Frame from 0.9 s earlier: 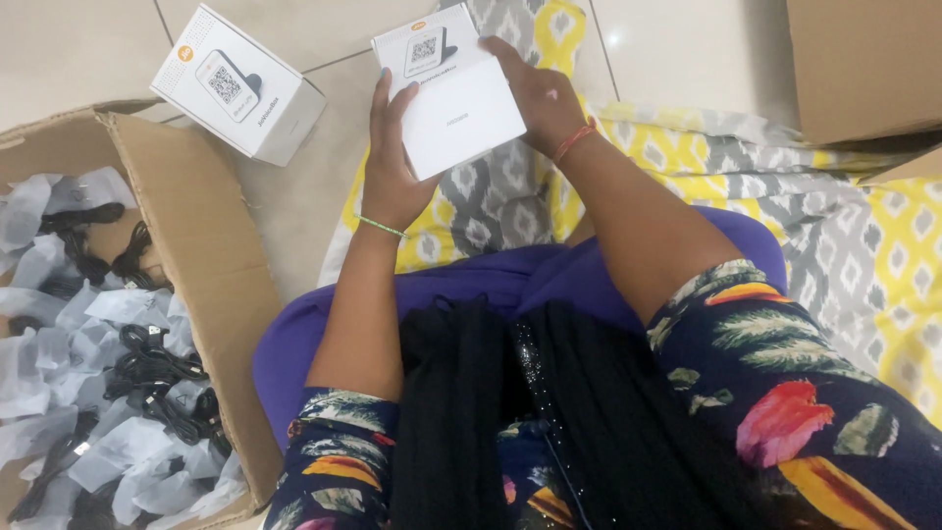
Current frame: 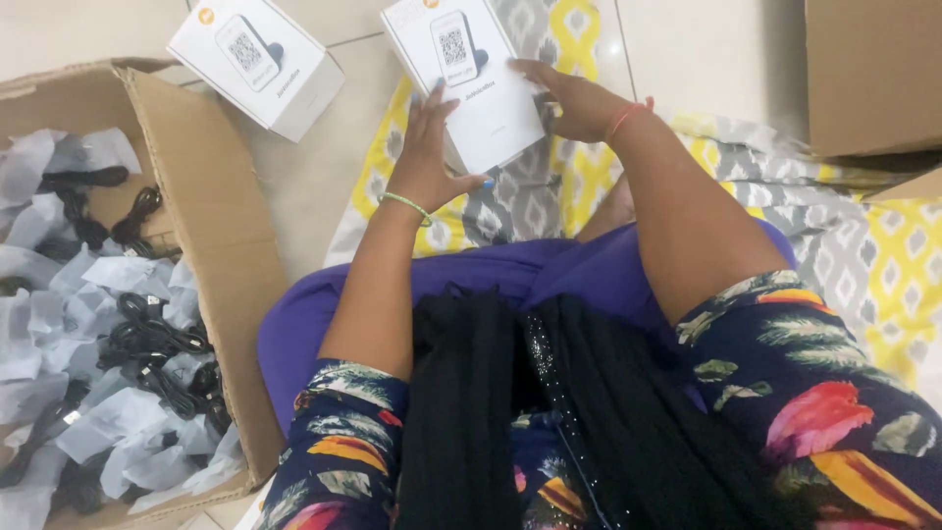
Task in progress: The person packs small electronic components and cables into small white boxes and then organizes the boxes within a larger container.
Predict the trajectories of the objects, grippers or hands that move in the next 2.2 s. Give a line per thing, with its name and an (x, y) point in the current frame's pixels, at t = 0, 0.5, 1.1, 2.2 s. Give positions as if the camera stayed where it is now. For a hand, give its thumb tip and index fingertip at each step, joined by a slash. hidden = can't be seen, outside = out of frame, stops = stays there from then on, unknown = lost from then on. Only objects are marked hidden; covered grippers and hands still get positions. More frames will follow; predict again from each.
small white product box with QR code picture: (465, 77) (535, 28) (852, 346) hidden
left hand: (479, 185)/(449, 93) (527, 102)/(469, 27) (822, 350)/(877, 302) outside
right hand: (558, 126)/(510, 59) (578, 41)/outside (827, 360)/(885, 370) outside

